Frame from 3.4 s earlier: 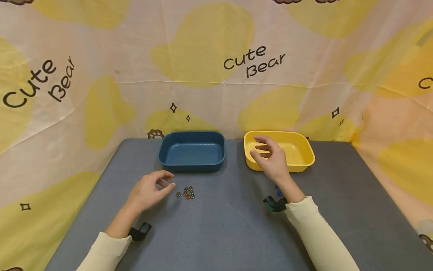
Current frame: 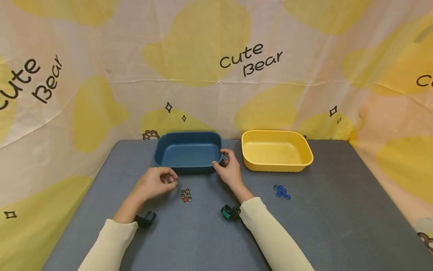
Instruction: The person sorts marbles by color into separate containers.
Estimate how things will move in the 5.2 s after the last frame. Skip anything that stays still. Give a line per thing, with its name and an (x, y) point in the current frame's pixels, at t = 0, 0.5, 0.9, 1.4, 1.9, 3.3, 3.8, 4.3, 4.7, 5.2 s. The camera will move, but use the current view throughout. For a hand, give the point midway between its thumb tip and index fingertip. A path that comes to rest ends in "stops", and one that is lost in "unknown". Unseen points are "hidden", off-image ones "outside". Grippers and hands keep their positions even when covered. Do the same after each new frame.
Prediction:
amber glass marble: (176, 181) (183, 162) (192, 149) (192, 145) (191, 148) hidden (211, 154) stops
left hand: (174, 183) (180, 165) (189, 152) (191, 147) (190, 150) (190, 151) (187, 153) (181, 161) (178, 175) (179, 191)

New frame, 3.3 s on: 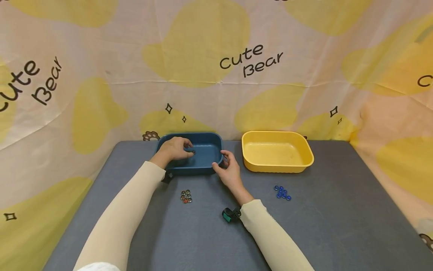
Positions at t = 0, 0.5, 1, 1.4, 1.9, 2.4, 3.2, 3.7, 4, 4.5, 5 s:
greenish glass marble: (183, 197) (183, 197) (183, 197) (183, 197) (183, 197) (183, 197) (183, 197) (182, 198) (182, 198) (181, 191) (181, 176)
left hand: (190, 151) (187, 154) (181, 162) (178, 176) (179, 193) (180, 199) (180, 198) (180, 199) (180, 199) (178, 194) (178, 179)

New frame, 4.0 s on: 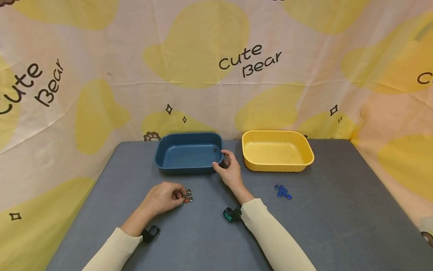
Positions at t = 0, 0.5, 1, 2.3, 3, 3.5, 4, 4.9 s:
greenish glass marble: (183, 197) (182, 191) (182, 176) (187, 153) (191, 155) (192, 156) hidden hidden
left hand: (181, 199) (179, 194) (179, 179) (186, 154) stops

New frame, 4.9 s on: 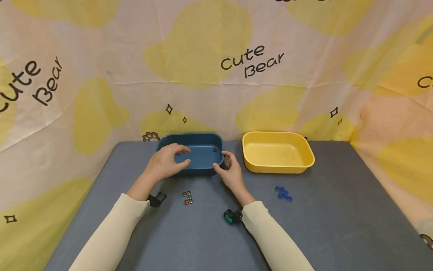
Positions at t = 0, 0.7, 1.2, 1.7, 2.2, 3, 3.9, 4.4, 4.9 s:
dark glass marble: (184, 194) (184, 194) (184, 194) (184, 194) (185, 194) (185, 194) (184, 179) (183, 166) (187, 156)
left hand: (188, 158) (186, 181) (184, 192) (182, 195) (181, 195) (181, 196) (181, 180) (181, 167) (185, 157)

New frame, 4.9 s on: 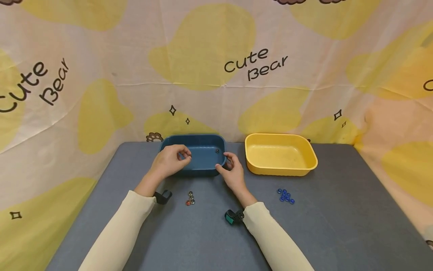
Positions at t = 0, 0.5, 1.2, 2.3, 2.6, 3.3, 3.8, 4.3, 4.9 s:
dark glass marble: (190, 157) (189, 157) (190, 157) (191, 157) hidden hidden hidden (168, 171) (168, 171)
left hand: (188, 158) (187, 157) (188, 158) (190, 158) (191, 152) (190, 150) (191, 156) (183, 165) (180, 187)

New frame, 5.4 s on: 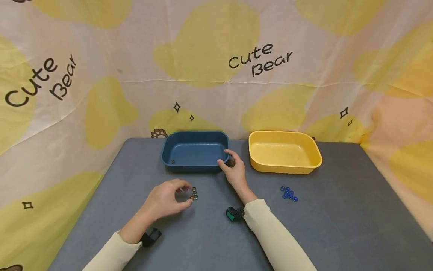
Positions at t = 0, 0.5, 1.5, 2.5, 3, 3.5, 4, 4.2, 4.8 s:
red-orange glass marble: hidden hidden (192, 198) (193, 194) (195, 178) (195, 163) (196, 155) stops
left hand: (189, 196) (192, 198) (191, 200) (190, 195) (191, 178) (191, 165) (193, 157) stops

